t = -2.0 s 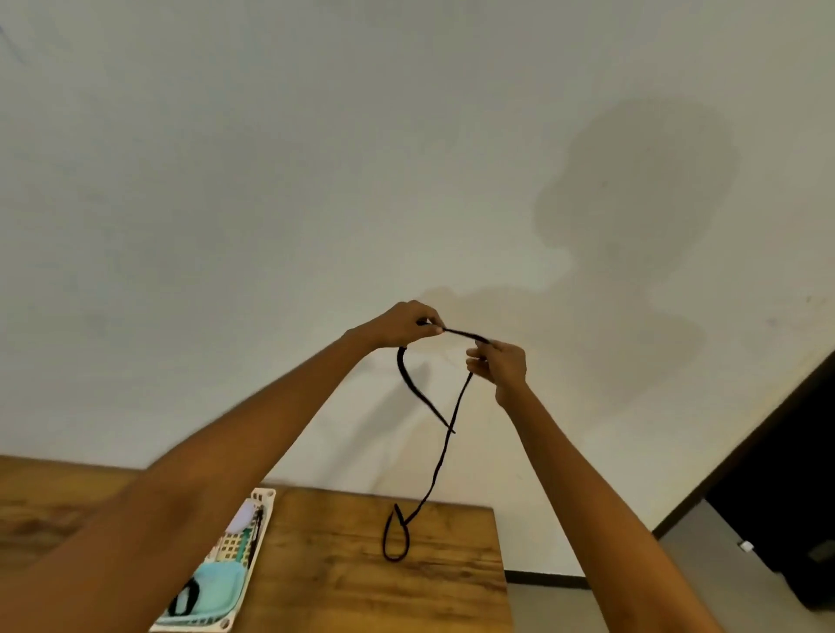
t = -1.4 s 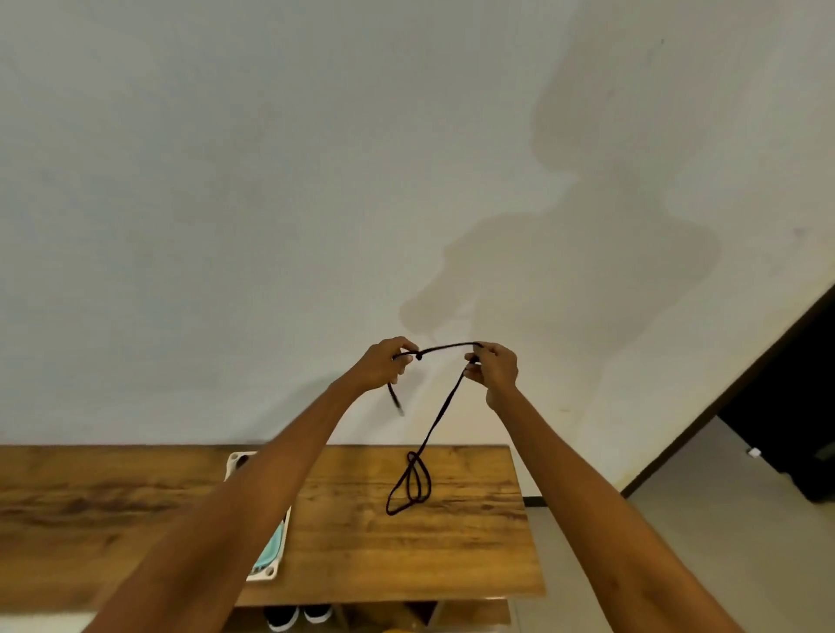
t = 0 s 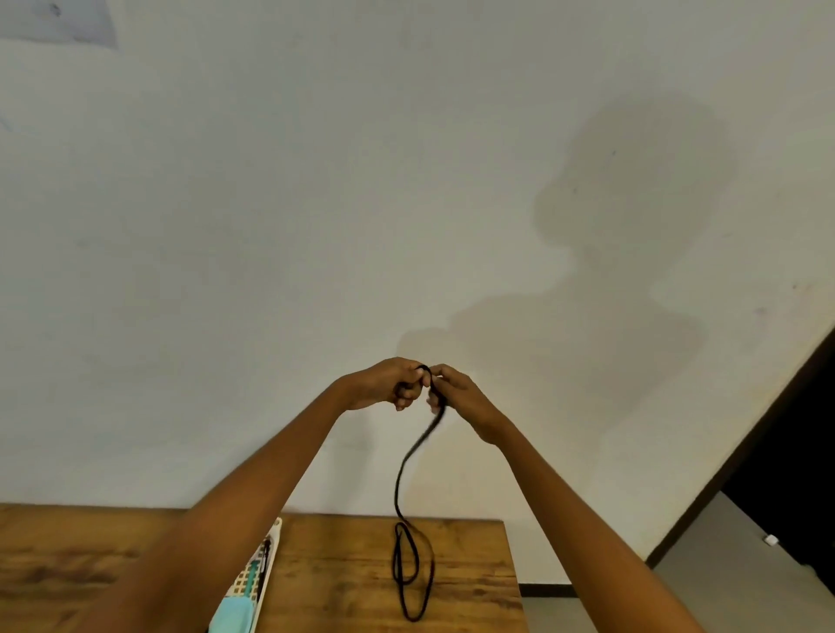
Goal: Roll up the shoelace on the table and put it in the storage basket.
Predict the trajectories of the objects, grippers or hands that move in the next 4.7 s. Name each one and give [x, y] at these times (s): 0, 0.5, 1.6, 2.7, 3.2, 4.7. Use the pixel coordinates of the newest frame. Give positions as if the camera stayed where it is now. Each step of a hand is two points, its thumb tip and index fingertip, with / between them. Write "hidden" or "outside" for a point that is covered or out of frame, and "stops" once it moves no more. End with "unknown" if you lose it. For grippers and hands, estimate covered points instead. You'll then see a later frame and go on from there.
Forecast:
black shoelace: [402, 467] [454, 462] [451, 452] [428, 378] [401, 370] [417, 360]
left hand: [421, 373]/[427, 390] [439, 362]/[434, 389] [429, 367]/[450, 374] [432, 353]/[455, 365] [401, 346]/[422, 350] [416, 334]/[449, 340]
right hand: [430, 377]/[421, 382] [437, 359]/[435, 367] [421, 363]/[436, 379] [438, 345]/[443, 368] [408, 383]/[418, 387] [436, 330]/[442, 344]

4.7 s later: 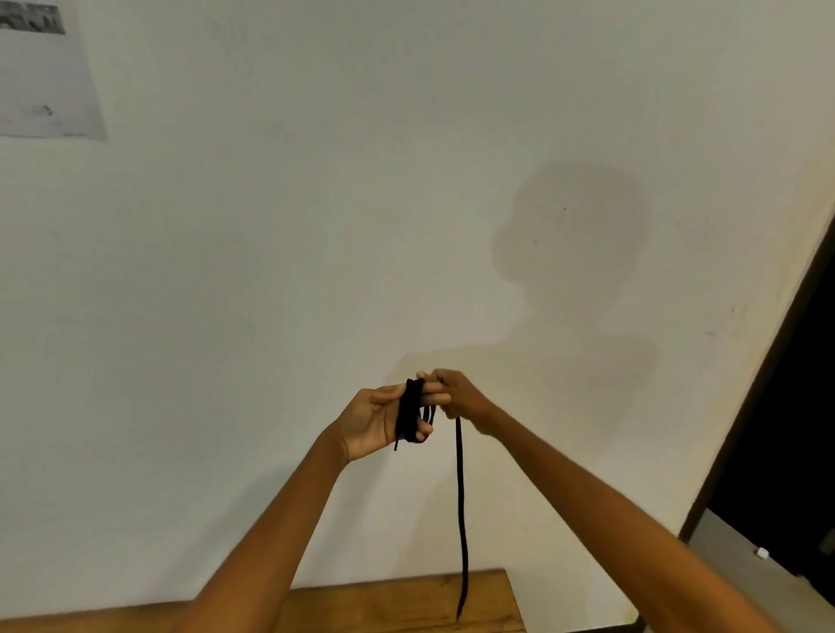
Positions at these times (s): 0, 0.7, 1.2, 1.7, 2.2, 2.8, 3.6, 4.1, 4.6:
black shoelace: [410, 410] [407, 419] [391, 394] [389, 429] [391, 399] [400, 455] [388, 486] [320, 569] outside
left hand: [407, 385]/[440, 388] [405, 437]/[420, 394] [386, 368]/[402, 370] [394, 399]/[414, 414] [387, 379]/[406, 376] [405, 409]/[420, 442] [375, 446]/[401, 464] [317, 551]/[323, 543] outside
right hand: [425, 378]/[432, 391] [407, 375]/[420, 387] [412, 416]/[408, 432] [401, 418]/[410, 425] [411, 413]/[408, 419] [397, 441]/[410, 427] [379, 448]/[380, 467] [306, 526]/[312, 553] outside

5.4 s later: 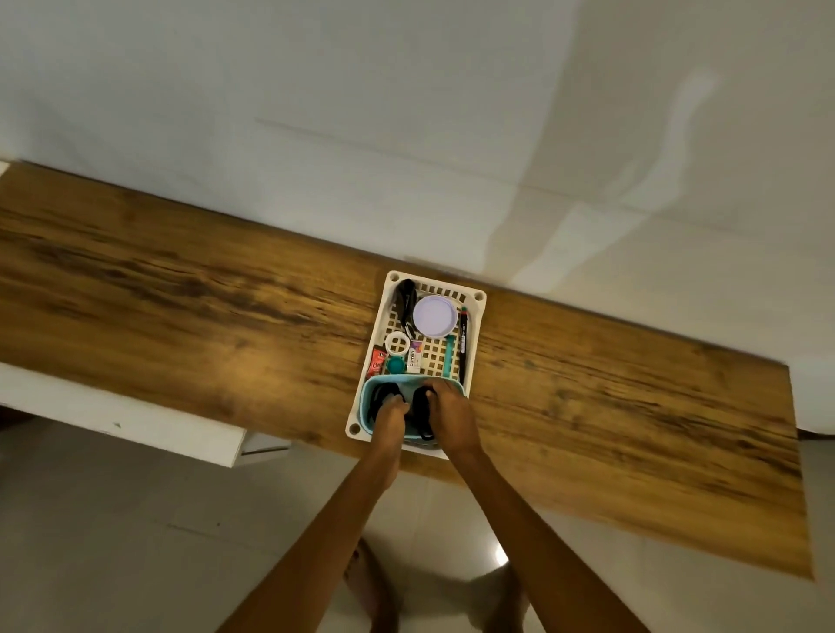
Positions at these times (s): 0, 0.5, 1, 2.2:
black shoelace: [420, 411] [436, 403] [426, 401] [436, 412]
left hand: [405, 404]/[406, 397] [403, 389]/[402, 384] [385, 440]/[391, 415] [377, 469]/[390, 438]
right hand: [429, 393]/[425, 380] [432, 425]/[437, 410] [426, 411]/[421, 397] [455, 397]/[459, 381]

